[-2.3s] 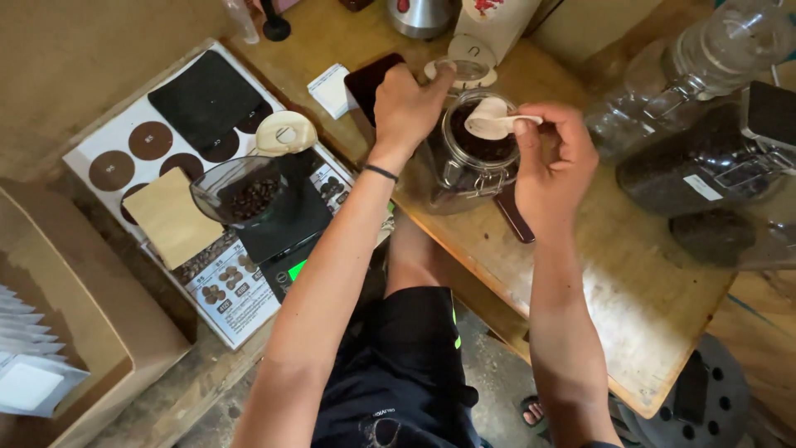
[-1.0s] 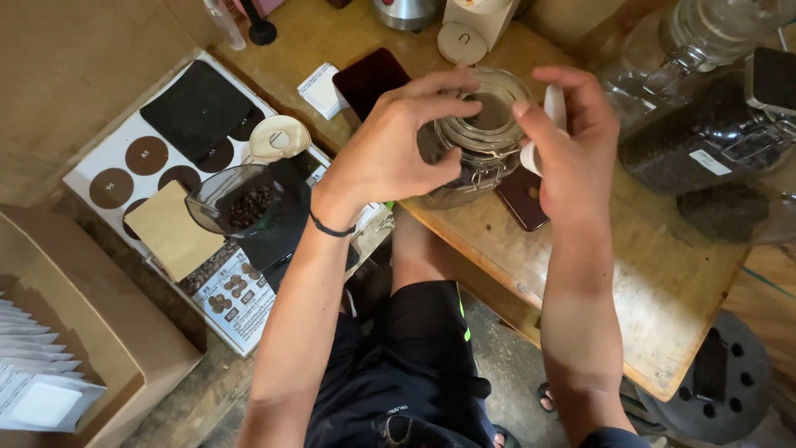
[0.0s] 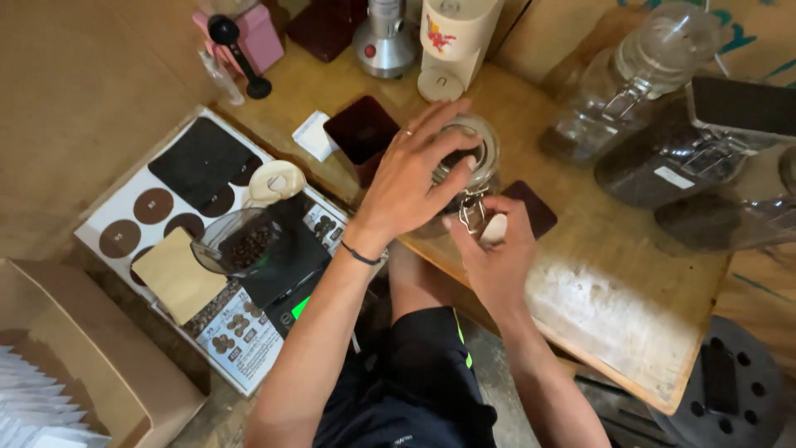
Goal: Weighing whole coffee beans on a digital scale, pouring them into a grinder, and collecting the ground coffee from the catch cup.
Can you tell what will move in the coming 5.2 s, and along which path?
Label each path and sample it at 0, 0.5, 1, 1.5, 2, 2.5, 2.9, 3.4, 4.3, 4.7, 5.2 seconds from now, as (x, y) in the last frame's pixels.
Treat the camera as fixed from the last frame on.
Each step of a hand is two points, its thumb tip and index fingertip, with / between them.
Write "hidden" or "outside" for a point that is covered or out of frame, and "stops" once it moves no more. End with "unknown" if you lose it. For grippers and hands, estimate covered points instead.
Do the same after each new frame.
glass clip-top jar of coffee beans: (454, 177) (455, 177) (458, 179) (458, 177) (459, 177) (452, 172) (452, 169) (461, 157) (534, 67) (542, 58) (540, 69)
white plastic scoop: (495, 229) (498, 223) (498, 232) (474, 264) (464, 257) (490, 236) (514, 216) hidden hidden hidden (584, 76)
left hand: (468, 163)/(475, 148) (470, 161)/(481, 146) (486, 182)/(482, 150) (484, 183)/(479, 149) (482, 189)/(480, 151) (477, 189)/(477, 147) (460, 191)/(413, 145) (462, 200)/(432, 134) (521, 119)/(524, 24) (531, 104)/(530, 14) (521, 107)/(510, 51)
right hand: (449, 218)/(482, 207) (462, 196)/(496, 187) (464, 206)/(490, 197) (483, 214)/(478, 227) (469, 215)/(468, 224) (464, 214)/(476, 214) (462, 221)/(498, 201) (453, 188)/(488, 95) (508, 88)/(578, 26) (517, 70)/(589, 12) (546, 59)/(596, 52)

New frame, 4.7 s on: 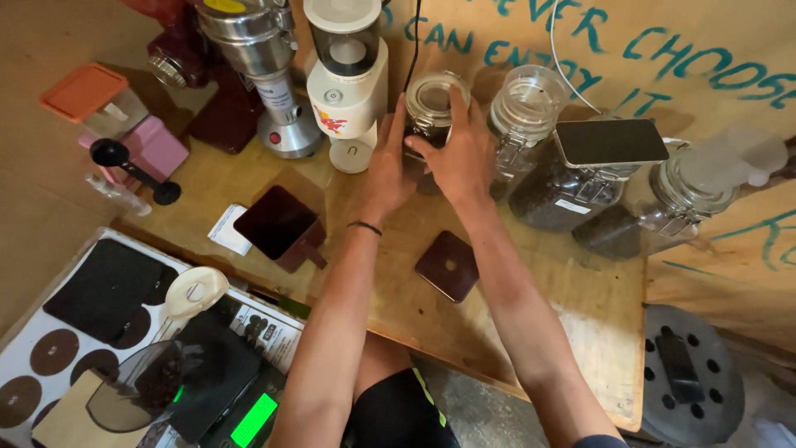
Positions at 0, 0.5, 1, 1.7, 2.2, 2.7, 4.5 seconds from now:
white plastic scoop: hidden (461, 144) (452, 195) hidden hidden hidden hidden
smoky transparent catch cup: (143, 386) (143, 386) (143, 386) hidden hidden (202, 355) (387, 53)
left hand: (430, 168)/(403, 95) (413, 182)/(388, 135) (229, 375)/(140, 336) unknown
right hand: (407, 142)/(455, 85) (424, 135)/(466, 123) (444, 154)/(443, 154) outside (773, 123)/(772, 128) (558, 164)/(555, 174) (360, 87)/(413, 20)

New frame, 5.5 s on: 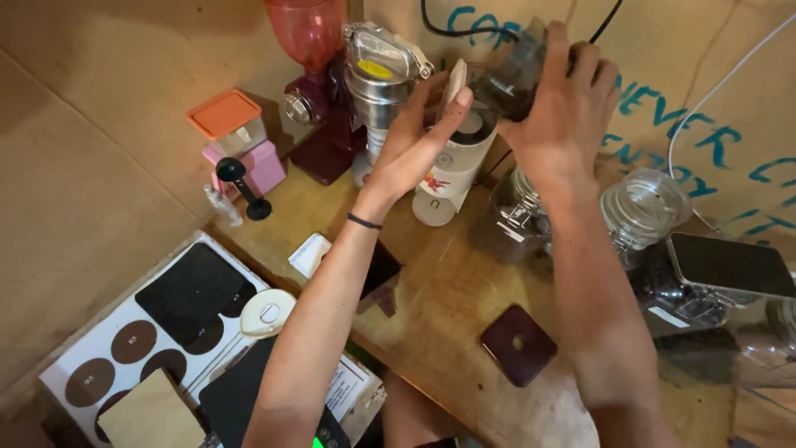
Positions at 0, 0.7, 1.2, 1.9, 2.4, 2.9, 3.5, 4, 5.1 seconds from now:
smoky transparent catch cup: (517, 75) (477, 83) (486, 81) (525, 92) (542, 232) (510, 240) (472, 247) (436, 222) (443, 206)
round white grinder lid: (455, 85) (447, 94) (445, 95) (464, 78) (494, 87) (490, 82) (486, 88) (475, 96) (475, 96)
left hand: (463, 95)/(453, 71) (453, 102)/(446, 81) (463, 103)/(438, 74) (491, 90)/(452, 57) (521, 107)/(491, 81) (520, 99)/(498, 63) (518, 105)/(500, 66) (413, 167)/(431, 152) (413, 193)/(445, 162)
right hand: (501, 121)/(557, 29) (528, 59)/outside (544, 92)/(503, 9) (517, 134)/(568, 53) (507, 256)/(586, 194) (478, 267)/(542, 211) (445, 266)/(502, 220) (402, 228)/(465, 210) (425, 206)/(475, 194)

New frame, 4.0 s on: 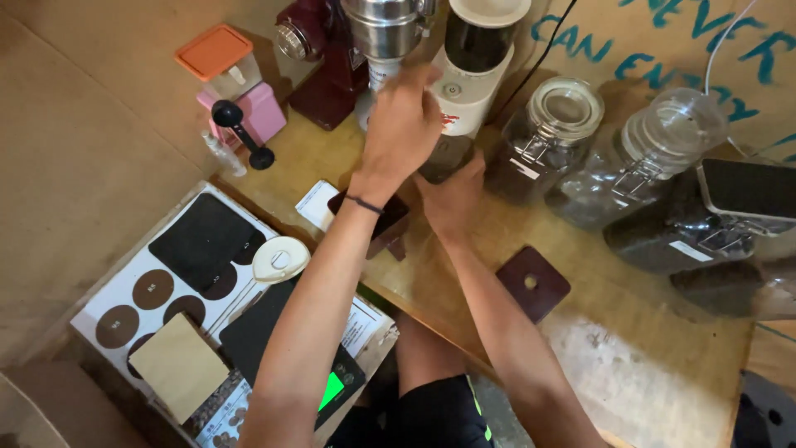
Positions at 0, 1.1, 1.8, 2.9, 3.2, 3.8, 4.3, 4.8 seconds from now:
smoky transparent catch cup: (445, 159) (453, 144) (451, 152) stops
left hand: (418, 96)/(438, 78) (420, 128)/(454, 91) (417, 126)/(449, 88) (434, 122)/(445, 96) (457, 127)/(444, 88) (462, 123)/(443, 85) (461, 122)/(443, 86) (456, 127)/(446, 92)
right hand: (409, 168)/(476, 147) (433, 147)/(487, 131) (433, 155)/(468, 145) (475, 54)/(529, 17) (442, 35)/outside (455, 46)/outside (453, 43)/outside (450, 55)/(523, 3)

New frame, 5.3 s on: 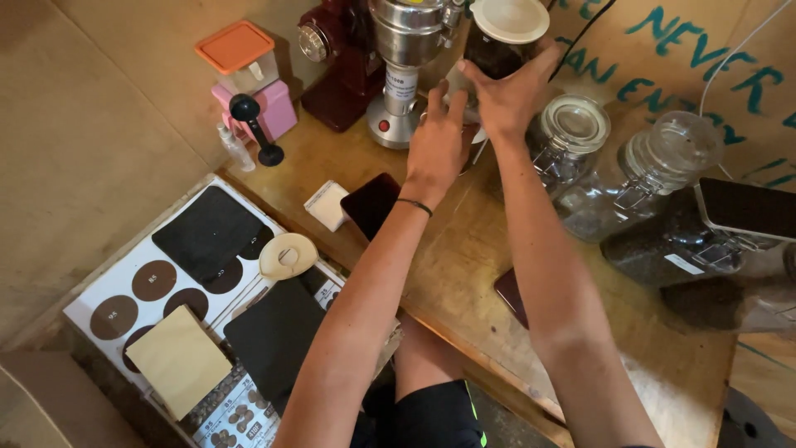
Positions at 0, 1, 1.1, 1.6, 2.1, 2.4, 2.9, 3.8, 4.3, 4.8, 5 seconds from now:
right hand: (463, 61)/(533, 43) (466, 60)/(536, 39) (468, 57)/(535, 34) (465, 52)/(545, 28) (467, 61)/(542, 29) (463, 68)/(542, 35) (461, 70)/(535, 27) (469, 66)/(534, 32) (471, 63)/(536, 34) (473, 65)/(530, 25) (468, 65)/(530, 28)

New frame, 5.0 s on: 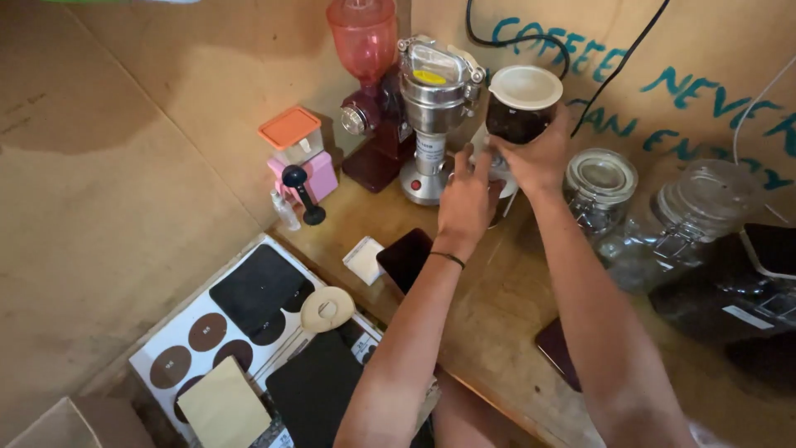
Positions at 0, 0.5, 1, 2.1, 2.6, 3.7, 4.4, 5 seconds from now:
right hand: (490, 135)/(545, 100) (494, 137)/(542, 109) (500, 126)/(534, 98) (499, 134)/(546, 94) (500, 136)/(543, 98) (502, 138)/(545, 93) (503, 135)/(550, 99) (507, 124)/(547, 94)

